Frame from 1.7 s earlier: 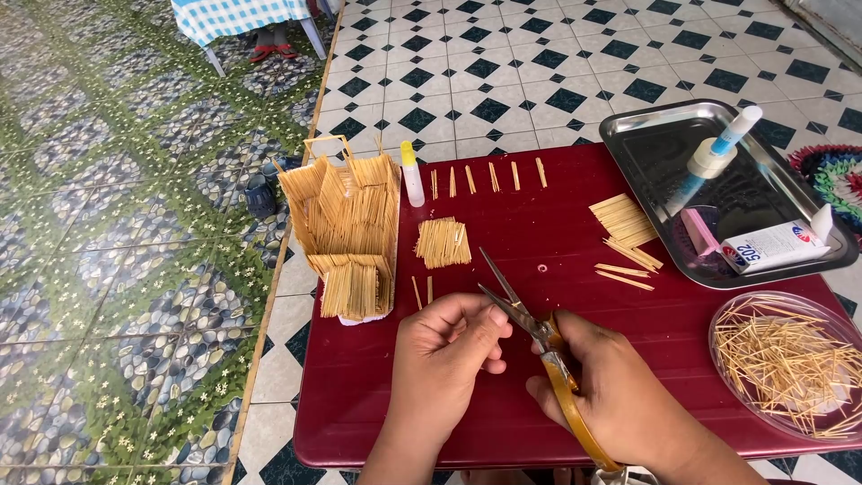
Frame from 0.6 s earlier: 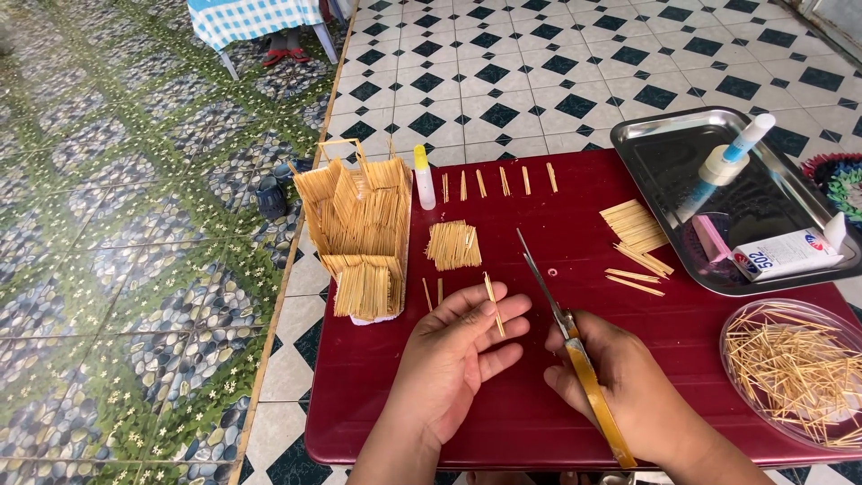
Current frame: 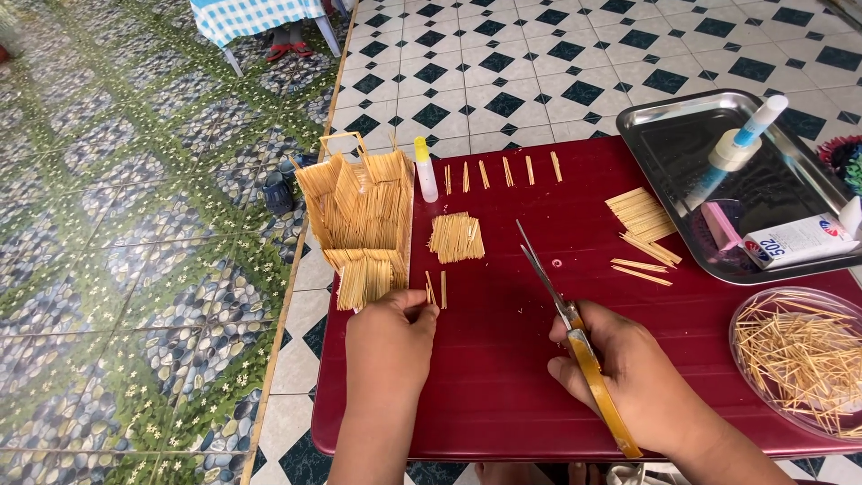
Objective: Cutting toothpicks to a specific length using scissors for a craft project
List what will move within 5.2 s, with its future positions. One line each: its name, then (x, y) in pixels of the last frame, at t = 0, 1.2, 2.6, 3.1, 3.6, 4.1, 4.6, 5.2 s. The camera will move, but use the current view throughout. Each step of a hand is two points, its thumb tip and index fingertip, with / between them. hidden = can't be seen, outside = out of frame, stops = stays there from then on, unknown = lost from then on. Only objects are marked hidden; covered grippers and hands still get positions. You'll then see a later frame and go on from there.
yellow-handled scissors: (574, 327) (578, 323) (566, 333) (564, 334) (563, 337) (562, 339) (559, 339) (605, 303)
short glued toothpick strip: (430, 288) (489, 287) (516, 301) hidden hidden hidden hidden (526, 295)
left hand: (431, 308)/(426, 298) (486, 293)/(486, 272) (516, 308)/(522, 300) (523, 310)/(529, 307) (520, 302)/(530, 299) (517, 302)/(525, 303) (515, 301)/(523, 298) (521, 298)/(530, 293)
right hand: (552, 366)/(558, 351) (554, 358)/(558, 343) (549, 371)/(564, 355) (548, 373)/(569, 362) (545, 376)/(549, 353) (558, 377)/(570, 376) (558, 379)/(567, 377) (574, 333)/(568, 329)

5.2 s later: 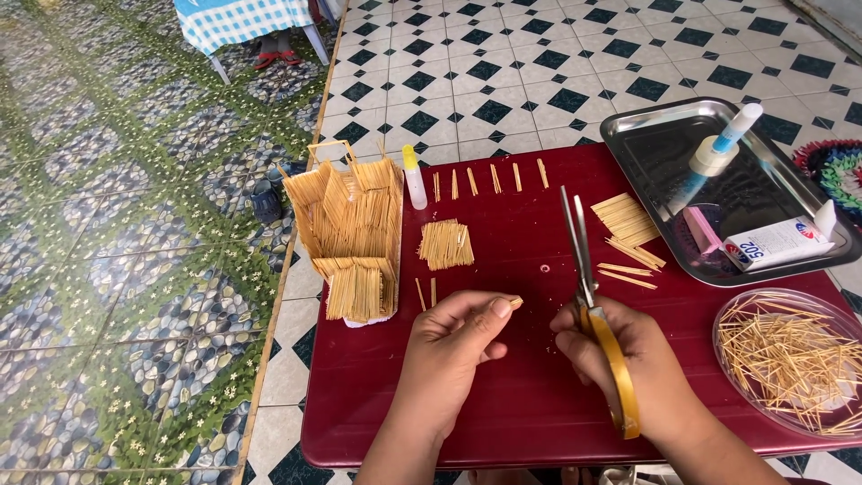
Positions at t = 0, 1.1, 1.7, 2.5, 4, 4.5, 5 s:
yellow-handled scissors: (591, 307) (637, 270) (665, 258) (745, 229) (603, 295) stops
short glued toothpick strip: (513, 302) (485, 289) (428, 286) (418, 287) stops
pointed glued toothpick strip: (626, 279) hidden hidden (636, 278) (490, 298) (488, 295) (495, 305)
left hand: (509, 304)/(517, 299) (485, 302)/(494, 294) (427, 299)/(421, 302) (610, 280)/(612, 281) (500, 303)/(497, 295) (476, 294)/(497, 279) (507, 306)/(489, 278)
right hand: (562, 337)/(556, 334) (601, 305)/(592, 300) (622, 284)/(616, 284) (698, 241)/(688, 246) (572, 325)/(564, 325) stops

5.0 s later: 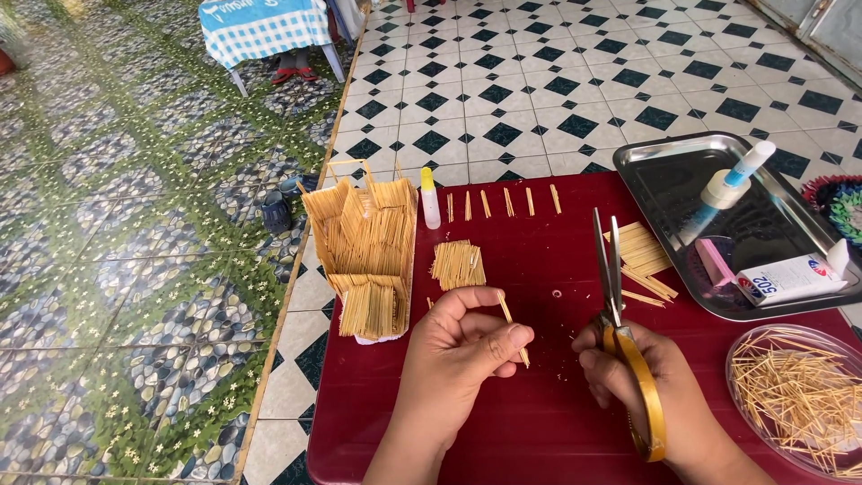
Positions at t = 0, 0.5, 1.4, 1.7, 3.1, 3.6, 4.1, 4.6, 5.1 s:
yellow-handled scissors: (614, 325) (611, 327) (609, 328) (609, 327) (608, 327) (609, 329) (607, 328) (607, 329) (579, 350)
pointed glued toothpick strip: (513, 330) (512, 325) (505, 316) (506, 312) (506, 312) (505, 301) (502, 298) (506, 300) (510, 300)
left hand: (526, 333)/(507, 302) (516, 326)/(523, 306) (511, 321)/(516, 305) (509, 319)/(517, 294) (526, 335)/(509, 325) (510, 321)/(516, 306) (506, 318)/(515, 303) (512, 322)/(513, 312) (503, 314)/(508, 300)
right hand: (584, 357)/(576, 355) (581, 359)/(574, 357) (581, 358)/(573, 356) (581, 358)/(573, 356) (580, 360)/(572, 357) (579, 360)/(572, 357) (578, 359)/(572, 357) (578, 361)/(572, 357) (555, 394)/(548, 369)

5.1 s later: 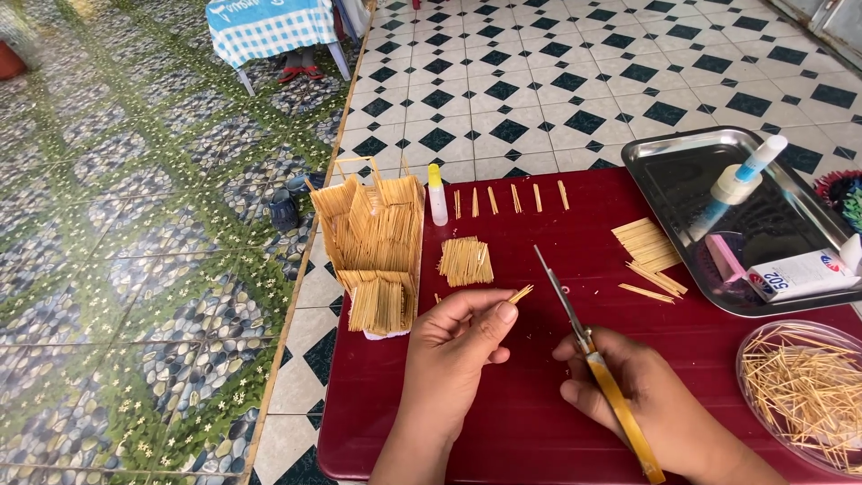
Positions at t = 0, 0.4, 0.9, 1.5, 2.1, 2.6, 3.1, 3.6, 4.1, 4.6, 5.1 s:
yellow-handled scissors: (587, 345) (575, 360) (579, 359) (578, 357) (574, 356) (576, 359) (574, 360) stops
pointed glued toothpick strip: (519, 295) (531, 304) (544, 314) (541, 313) (534, 306) (541, 312) stops
left hand: (511, 309)/(516, 295) (518, 312)/(525, 307) (529, 320)/(542, 313) (521, 312)/(548, 322) (523, 312)/(537, 318) (532, 316)/(541, 323) (530, 316)/(540, 325) (536, 319)/(545, 323) stops
right hand: (563, 389)/(556, 364) (552, 402)/(548, 364) (552, 398)/(550, 358) (551, 395)/(550, 350) (550, 398)/(551, 358) (551, 398)/(550, 362) (552, 398)/(551, 356) (553, 402)/(564, 379) (561, 398)/(576, 391) (569, 393)/(580, 400) (569, 392)/(582, 400)

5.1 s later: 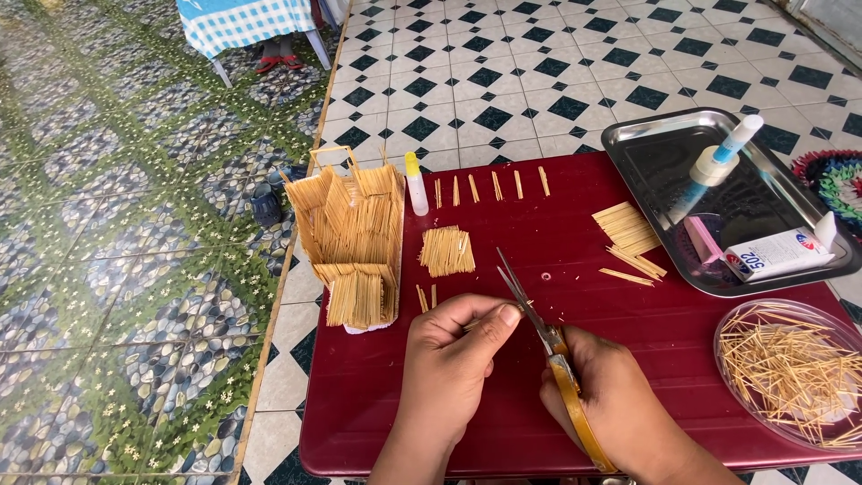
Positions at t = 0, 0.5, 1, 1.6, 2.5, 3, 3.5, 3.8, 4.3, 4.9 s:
yellow-handled scissors: (555, 352) (555, 351) (555, 352) (579, 325) (587, 321) (562, 337) (556, 349) stops
pointed glued toothpick strip: (523, 306) (522, 306) (519, 308) (512, 303) (498, 317) (503, 292) (515, 298) (519, 306) stops
left hand: (514, 309)/(522, 316) (513, 308)/(521, 316) (513, 310)/(521, 314) (497, 300)/(507, 306) (510, 310)/(514, 293) (507, 306)/(508, 299) (511, 311)/(516, 300) (513, 316)/(520, 309) stops
right hand: (551, 379)/(564, 386) (550, 381)/(560, 387) (550, 380)/(558, 388) (552, 358)/(541, 352) (555, 352)/(545, 343) (534, 374)/(529, 349) (532, 383)/(530, 349) (536, 384)/(537, 355) (546, 382)/(569, 380) (546, 371)/(575, 387)

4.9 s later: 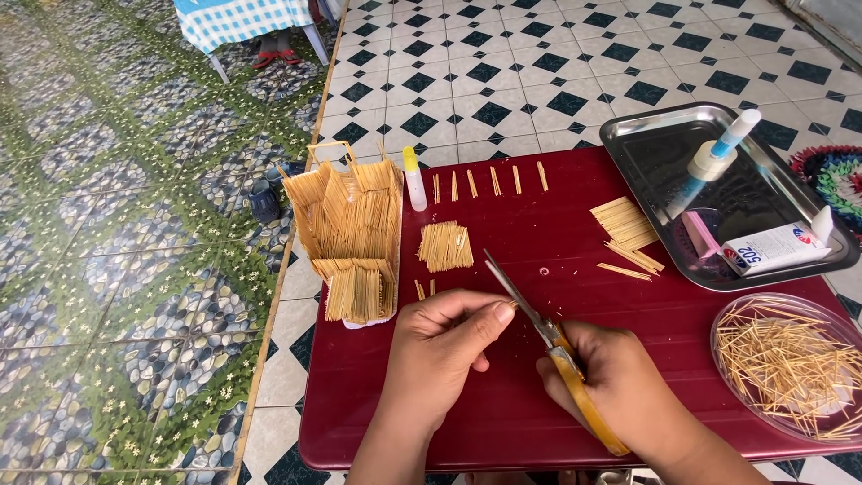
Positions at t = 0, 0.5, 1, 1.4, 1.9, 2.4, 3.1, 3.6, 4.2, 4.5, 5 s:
yellow-handled scissors: (554, 344) (578, 320) (552, 338) (554, 345) (555, 345) (556, 344) (579, 316) (563, 333) (560, 341) stops
left hand: (509, 308)/(516, 304) (496, 295)/(522, 300) (504, 302)/(520, 299) (506, 305)/(516, 307) (506, 307)/(518, 303) (506, 306)/(518, 305) (503, 301)/(519, 299) (509, 308)/(515, 286) (513, 312)/(522, 308) stops
right hand: (543, 365)/(572, 380) (549, 352)/(553, 368) (529, 379)/(530, 366) (532, 380)/(535, 356) (535, 375)/(550, 367) (542, 362)/(564, 375) (559, 359)/(530, 352) (538, 372)/(535, 355) (538, 376)/(550, 359) (538, 376)/(558, 366) (546, 369)/(563, 371)

